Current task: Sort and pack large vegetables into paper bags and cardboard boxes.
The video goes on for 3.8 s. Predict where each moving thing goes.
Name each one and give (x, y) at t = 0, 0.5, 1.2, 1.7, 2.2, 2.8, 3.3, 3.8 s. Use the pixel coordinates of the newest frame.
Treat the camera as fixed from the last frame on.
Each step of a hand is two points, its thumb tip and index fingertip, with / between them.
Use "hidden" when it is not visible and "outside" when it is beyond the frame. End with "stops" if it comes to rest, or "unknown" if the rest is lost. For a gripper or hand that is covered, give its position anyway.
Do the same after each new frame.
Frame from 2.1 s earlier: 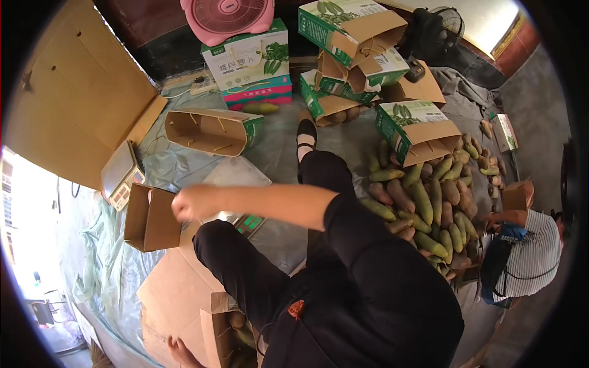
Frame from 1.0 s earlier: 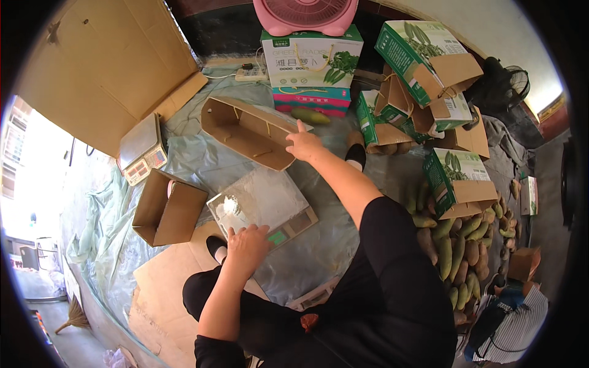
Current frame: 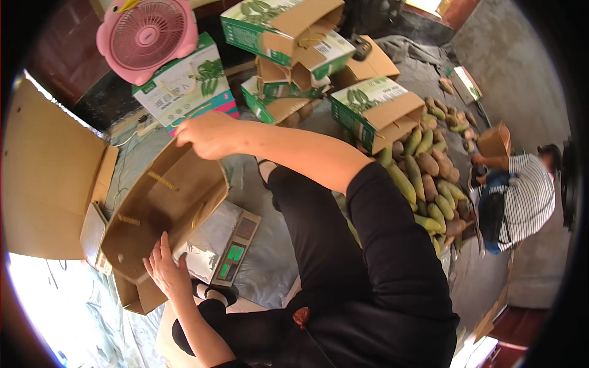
green printed carton with yellow rope handles: (166, 212) (188, 240) (189, 240) (189, 241) (184, 237) (182, 239) (183, 237) (187, 238)
long green radish: hidden (353, 233) (353, 233) (345, 227) (352, 220) (243, 145) (192, 237) hidden
left hand: (182, 260)/(163, 234) (195, 268)/(191, 267) (198, 277)/(195, 266) (200, 277)/(195, 267) (199, 273)/(196, 264) stops
right hand: (199, 144)/(182, 146) (295, 151)/(290, 144) (355, 231)/(352, 228) (347, 231)/(347, 215) (349, 234)/(350, 216) (260, 140)/(259, 96) (183, 225)/(182, 209) (239, 161)/(236, 151)

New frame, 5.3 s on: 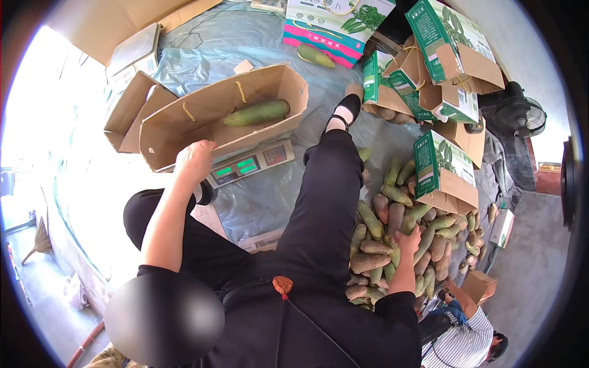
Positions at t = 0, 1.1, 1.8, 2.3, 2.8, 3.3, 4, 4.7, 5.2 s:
green radish: (398, 250) (191, 138) (208, 137) (225, 137) stops
smooth light green radish: (364, 155) (364, 155) (364, 155) (364, 155) (350, 154) (373, 145) (219, 108) (227, 127) (227, 127)
left hand: (209, 159)/(215, 150) (201, 158)/(202, 157) (200, 150)/(200, 151) (198, 152)/(199, 150) (191, 157)/(193, 158) (198, 158)/(200, 158) (199, 154)/(203, 153) (201, 149)/(199, 151) (198, 150)/(200, 145)
right hand: (397, 235)/(416, 225) (207, 148)/(203, 133) (375, 121)/(375, 114) (333, 176)/(333, 177) (335, 160)/(332, 162) (375, 158)/(370, 161) (228, 108)/(250, 114) (367, 117)/(363, 112) (369, 239)/(374, 232)

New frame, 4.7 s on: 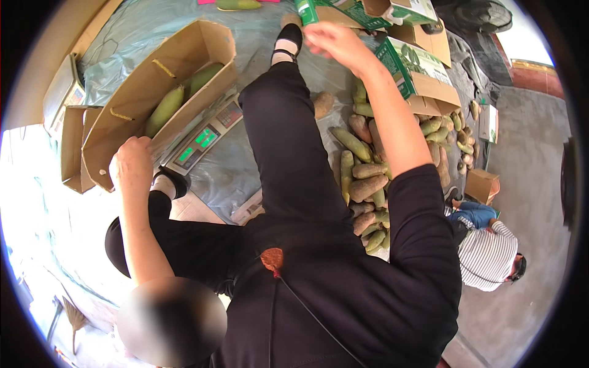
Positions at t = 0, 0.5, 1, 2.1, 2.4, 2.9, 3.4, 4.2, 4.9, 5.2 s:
brownish green radish: (370, 170) (370, 170) (369, 187) (214, 32) hidden hidden hidden (208, 88) stops
thick tapered green radish: hidden hidden hidden (338, 171) (338, 171) (338, 171) (330, 165) (342, 149) outside (121, 99)
left hand: (144, 148)/(144, 150) (143, 149)/(144, 144) (142, 150)/(143, 143) (143, 151)/(148, 149) (145, 149)/(146, 150) (149, 148)/(149, 143) (148, 153)/(148, 149) (150, 156)/(155, 151) (149, 155)/(153, 151) (153, 152)/(157, 147)
right hand: (309, 38)/(304, 34) (359, 164)/(361, 156) (359, 173)/(356, 169) (230, 34)/(238, 1) (269, 41)/(270, 27) (352, 141)/(356, 137) (328, 172)/(334, 157) (337, 157)/(343, 143) outside (129, 109)/(115, 87)

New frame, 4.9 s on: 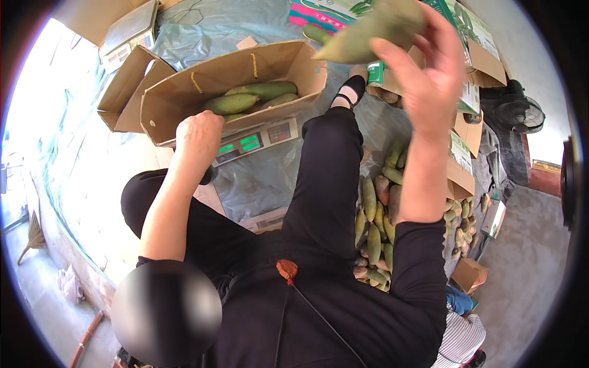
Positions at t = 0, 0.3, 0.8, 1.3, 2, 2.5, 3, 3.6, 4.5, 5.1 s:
green printed carton with yellow rope handles: (234, 93) (234, 94) (241, 93) (246, 94) (245, 89) (239, 90) (239, 90) (231, 96) (240, 92) (238, 91)
thick tapered green radish: (373, 35) (218, 69) (221, 94) (225, 114) stops
reddish brown radish: (363, 237) (363, 237) (363, 237) (363, 237) (352, 219) (351, 216) (380, 143) (260, 68) (268, 81) (268, 81)
right hand: (380, 43)/(404, 7) (224, 82)/(221, 55) (378, 97)/(381, 87) (362, 218)/(364, 222) (340, 226)/(354, 221) (339, 223)/(352, 221) (373, 152)/(389, 137) (281, 79)/(271, 47) (360, 201)/(365, 197) (356, 208)/(372, 195)

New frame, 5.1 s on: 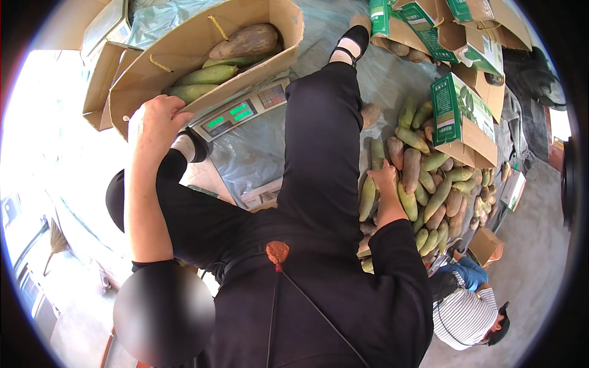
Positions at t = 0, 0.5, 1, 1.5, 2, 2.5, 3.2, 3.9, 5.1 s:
green printed carton with yellow rope handles: (208, 61) (210, 59) (205, 60) (201, 64) (195, 68) (201, 66) (203, 61) (214, 65) (212, 57)
long green radish: (377, 156) (372, 157) (381, 136) outside (216, 68) stops
left hand: (184, 117)/(178, 109) (191, 113)/(184, 109) (188, 113)/(184, 111) (189, 114)/(186, 109) (192, 110)/(185, 109) (193, 106)/(185, 103) (187, 101)/(184, 94) (178, 99)/(176, 91) (189, 101)/(187, 93)
right hand: (370, 174)/(388, 159) (366, 171)/(381, 160) (374, 148)/(388, 136) (301, 20)/outside (241, 22)/outside (367, 149)/(371, 143) (348, 165)/(350, 168) (368, 195)/(371, 193) (351, 188)/(349, 180)

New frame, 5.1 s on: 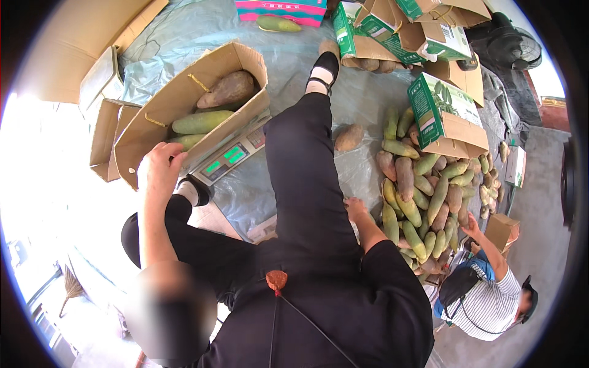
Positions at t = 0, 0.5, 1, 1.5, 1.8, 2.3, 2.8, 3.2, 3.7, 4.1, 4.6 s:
green printed carton with yellow rope handles: (193, 114) (190, 109) (180, 121) (181, 125) (183, 121) (183, 124) (198, 116) (193, 118) (215, 90) (216, 86) (213, 83)
open carton filled with radishes: hidden hidden hidden hidden hidden hidden (188, 289) (188, 289) (175, 305) (193, 296) (203, 300)
yellowish green radish with thin root: hidden hidden (389, 165) (196, 56) (181, 143) (190, 150) (190, 150) (190, 150) hidden hidden hidden
left hand: (180, 155)/(178, 149) (171, 153)/(168, 148) (167, 173)/(165, 173) (166, 170)/(165, 170) (167, 167)/(166, 167) (151, 147)/(151, 143) (102, 164)/(101, 156) (140, 162)/(138, 168) (184, 263)/(184, 265) (227, 284)/(226, 280) (234, 311)/(235, 307)
right hand: (348, 209)/(346, 201) (365, 201)/(365, 197) (406, 161)/(403, 158) (225, 13)/(215, 8) (177, 106)/(169, 106) (259, 46)/(269, 41) (261, 61)/(273, 60) (263, 63)/(272, 62) (275, 51)/(276, 46) stops

